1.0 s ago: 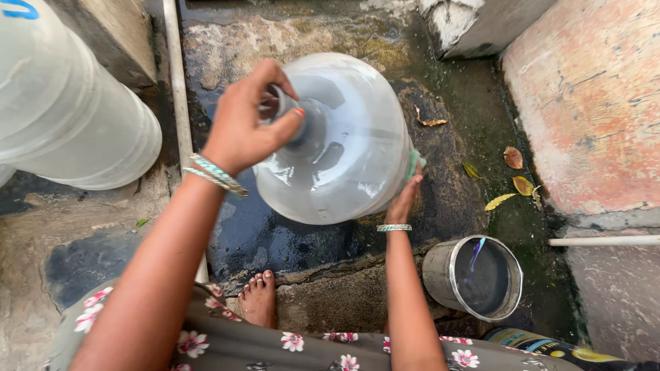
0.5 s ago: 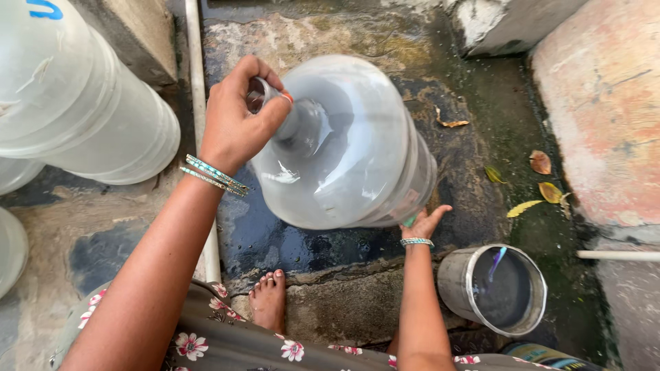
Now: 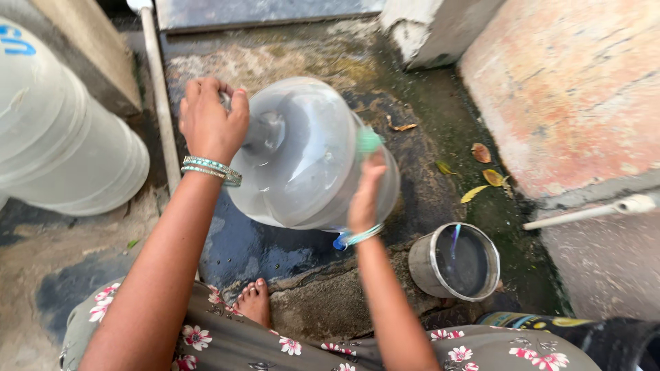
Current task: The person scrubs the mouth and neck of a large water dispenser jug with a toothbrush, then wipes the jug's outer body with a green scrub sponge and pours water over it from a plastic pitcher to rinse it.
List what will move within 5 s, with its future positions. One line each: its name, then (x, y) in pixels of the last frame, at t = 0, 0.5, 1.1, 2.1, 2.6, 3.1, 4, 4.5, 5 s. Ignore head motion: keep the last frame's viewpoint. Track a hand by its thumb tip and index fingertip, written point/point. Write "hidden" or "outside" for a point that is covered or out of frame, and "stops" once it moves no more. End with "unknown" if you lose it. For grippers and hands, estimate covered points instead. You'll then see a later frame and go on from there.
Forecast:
large clear water jug with blue tap: (307, 155) (305, 159) (303, 162) (304, 150) (306, 157) (334, 166) (343, 176) (314, 183) (317, 183)
green scrub sponge: (368, 142) (392, 175) (328, 150) (372, 180) (360, 242) (382, 250) (380, 255) stops
left hand: (241, 92)/(227, 94) (234, 102)/(228, 104) (231, 101)/(225, 103) (233, 94)/(224, 95) (233, 102)/(226, 102) (293, 134)/(282, 112) (319, 148)/(300, 120) (344, 152)/(330, 115) (356, 144)/(346, 105)
right hand: (385, 170)/(375, 144) (393, 167)/(387, 169) (318, 186)/(325, 136) (367, 190)/(374, 165) (409, 211)/(375, 206) (387, 218)/(381, 226) (592, 356)/(621, 361) outside (638, 318)/outside

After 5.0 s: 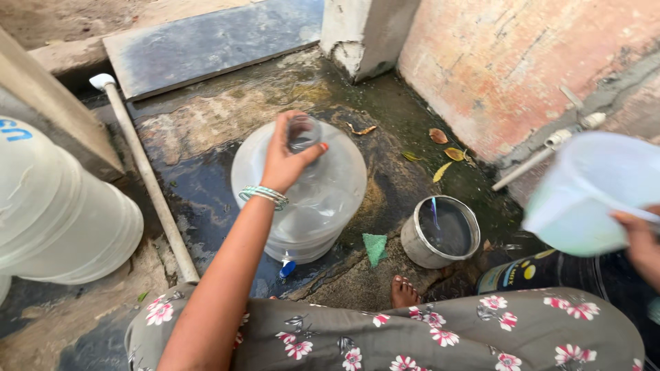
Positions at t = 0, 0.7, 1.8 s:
large clear water jug with blue tap: (299, 191) (315, 190) (301, 182)
white plastic pitcher: (593, 196) (290, 106) (518, 143)
left hand: (324, 149)/(306, 118) (355, 163)/(342, 129) (317, 160)/(297, 122)
right hand: (591, 226)/(612, 223) (409, 143)/(417, 121) (525, 152)/(553, 146)

